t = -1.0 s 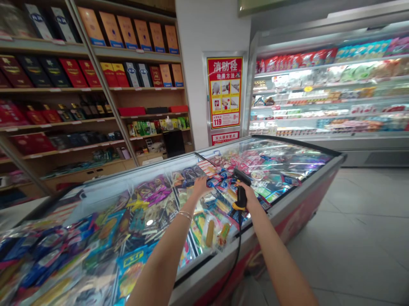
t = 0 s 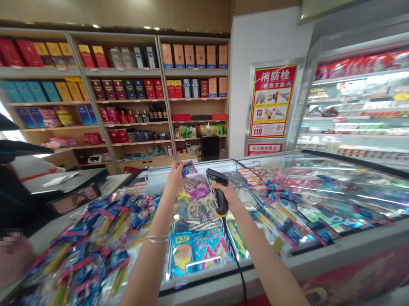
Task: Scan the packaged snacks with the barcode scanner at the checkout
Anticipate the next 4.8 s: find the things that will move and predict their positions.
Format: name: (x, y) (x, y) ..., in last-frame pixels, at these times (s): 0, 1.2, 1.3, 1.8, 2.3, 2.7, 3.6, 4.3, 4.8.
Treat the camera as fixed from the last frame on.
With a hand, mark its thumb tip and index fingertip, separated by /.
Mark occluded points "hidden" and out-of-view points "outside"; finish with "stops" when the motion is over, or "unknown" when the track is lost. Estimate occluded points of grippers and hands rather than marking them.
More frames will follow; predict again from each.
black and yellow barcode scanner: (219, 191) (214, 196) (213, 198) (185, 203) (177, 222) (179, 221) (178, 228) (176, 226) (177, 224)
small blue snack packet: (189, 169) (188, 172) (181, 174) (115, 189) (112, 199) stops
left hand: (184, 177)/(188, 164) (182, 179)/(189, 167) (176, 180)/(181, 169) (117, 194)/(112, 183) (113, 196)/(105, 196) (110, 195)/(101, 194) (116, 196)/(109, 196) (115, 198)/(109, 198) (114, 199)/(110, 198)
right hand: (213, 185)/(215, 185) (206, 193)/(212, 191) (204, 193)/(209, 193) (179, 199)/(181, 200) (168, 218)/(170, 217) (172, 216)/(172, 217) (168, 219)/(170, 218) (165, 219)/(168, 222) (167, 218)/(170, 222)

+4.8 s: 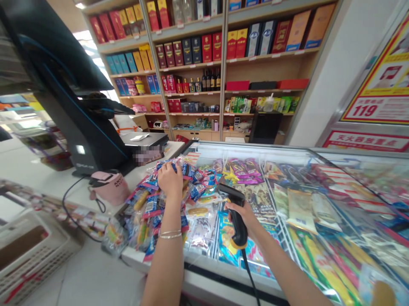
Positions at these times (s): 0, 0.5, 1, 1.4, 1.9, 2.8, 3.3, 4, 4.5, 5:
black and yellow barcode scanner: (235, 212) (268, 202) outside outside outside (350, 205) (275, 204) (278, 203) stops
small clear snack packet: hidden hidden hidden hidden (367, 192) (250, 171) (231, 175) (234, 176) (232, 174) (186, 155)
left hand: (175, 165)/(172, 163) (184, 158)/(180, 153) (332, 167)/(332, 157) (355, 191)/(373, 183) (357, 193)/(363, 193) (257, 177)/(254, 171) (237, 178)/(236, 169) (239, 178)/(238, 172) (237, 177)/(237, 169) (194, 156)/(188, 147)
right hand: (225, 203)/(226, 206) (258, 189)/(257, 191) outside outside outside (335, 191)/(335, 192) (264, 195)/(267, 191) (267, 195)/(274, 189) (266, 195)/(273, 189) (267, 190)/(268, 189)

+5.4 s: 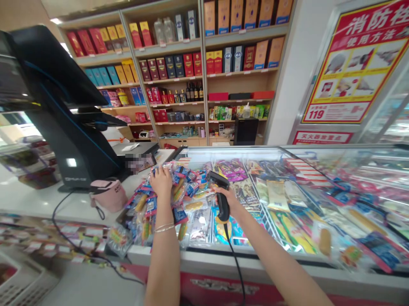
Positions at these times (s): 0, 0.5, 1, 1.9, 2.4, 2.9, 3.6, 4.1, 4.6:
black and yellow barcode scanner: (221, 195) (220, 198) (221, 198) (222, 198) (301, 192) outside outside (370, 197) (267, 181)
small blue snack packet: hidden hidden hidden hidden hidden hidden (335, 183) (265, 166) (222, 171)
left hand: (166, 168)/(160, 164) (175, 168)/(170, 163) (169, 169)/(166, 166) (167, 170)/(166, 170) (215, 156)/(212, 153) (329, 173)/(325, 165) (336, 187)/(337, 177) (263, 171)/(265, 160) (224, 175)/(221, 166)
right hand: (214, 188)/(214, 188) (214, 192)/(214, 193) (214, 192)/(214, 192) (215, 191)/(215, 192) (289, 183)/(290, 185) outside outside (354, 186)/(355, 188) (260, 174)/(262, 176)

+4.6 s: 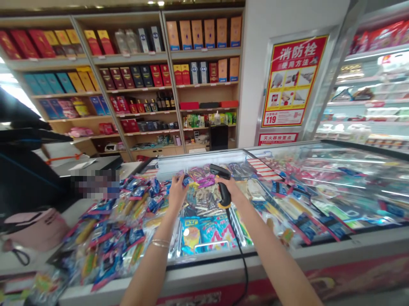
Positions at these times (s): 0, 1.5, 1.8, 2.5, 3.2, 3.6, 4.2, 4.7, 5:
black and yellow barcode scanner: (222, 184) (215, 192) (202, 188) (186, 203) (186, 206) (222, 182) (321, 183) (326, 199) (317, 198)
small blue snack packet: (186, 180) (178, 178) (136, 174) (134, 186) (135, 187) hidden hidden hidden hidden
small blue snack packet: hidden hidden hidden hidden hidden hidden (286, 187) (285, 187) (274, 183)
left hand: (187, 184)/(185, 175) (180, 183)/(176, 173) (141, 178)/(131, 171) (139, 184)/(133, 179) (139, 182)/(134, 177) (153, 172)/(149, 164) (256, 173)/(254, 165) (284, 194)/(281, 180) (275, 191)/(270, 178)
right hand: (216, 179)/(218, 180) (206, 190)/(210, 186) (194, 183)/(197, 184) (179, 199)/(179, 201) (178, 200)/(178, 200) (213, 177)/(214, 178) (309, 176)/(309, 177) (316, 190)/(316, 191) (306, 191)/(308, 193)

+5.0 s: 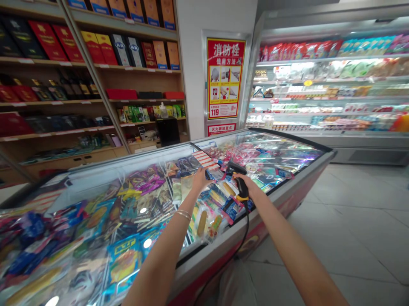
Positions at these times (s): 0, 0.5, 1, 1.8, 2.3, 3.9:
black and yellow barcode scanner: (240, 179) (226, 177) (168, 189) (151, 212) (150, 208) (101, 239)
small blue snack packet: (209, 174) (162, 174) (97, 204) (100, 204) (75, 205) outside
left hand: (212, 181)/(208, 169) (168, 177)/(161, 166) (114, 199)/(96, 189) (115, 202)/(103, 193) (99, 197)/(82, 189) (6, 231)/(1, 223)
right hand: (233, 175)/(234, 177) (218, 172)/(219, 174) (158, 184)/(159, 185) (140, 207)/(142, 209) (138, 203)/(142, 205) (83, 236)/(89, 239)

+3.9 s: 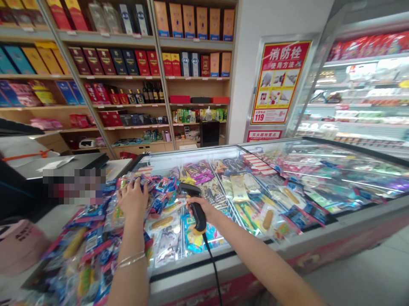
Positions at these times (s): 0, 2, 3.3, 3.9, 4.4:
black and yellow barcode scanner: (196, 205) (280, 178) (247, 189) stops
small clear snack packet: hidden (220, 179) (211, 172) stops
left hand: (146, 183)/(140, 177) (220, 169)/(224, 175) (216, 175)/(207, 164) stops
right hand: (186, 199)/(188, 202) (272, 171)/(272, 173) (240, 184)/(240, 186) (239, 184)/(241, 187) (238, 185)/(237, 184)

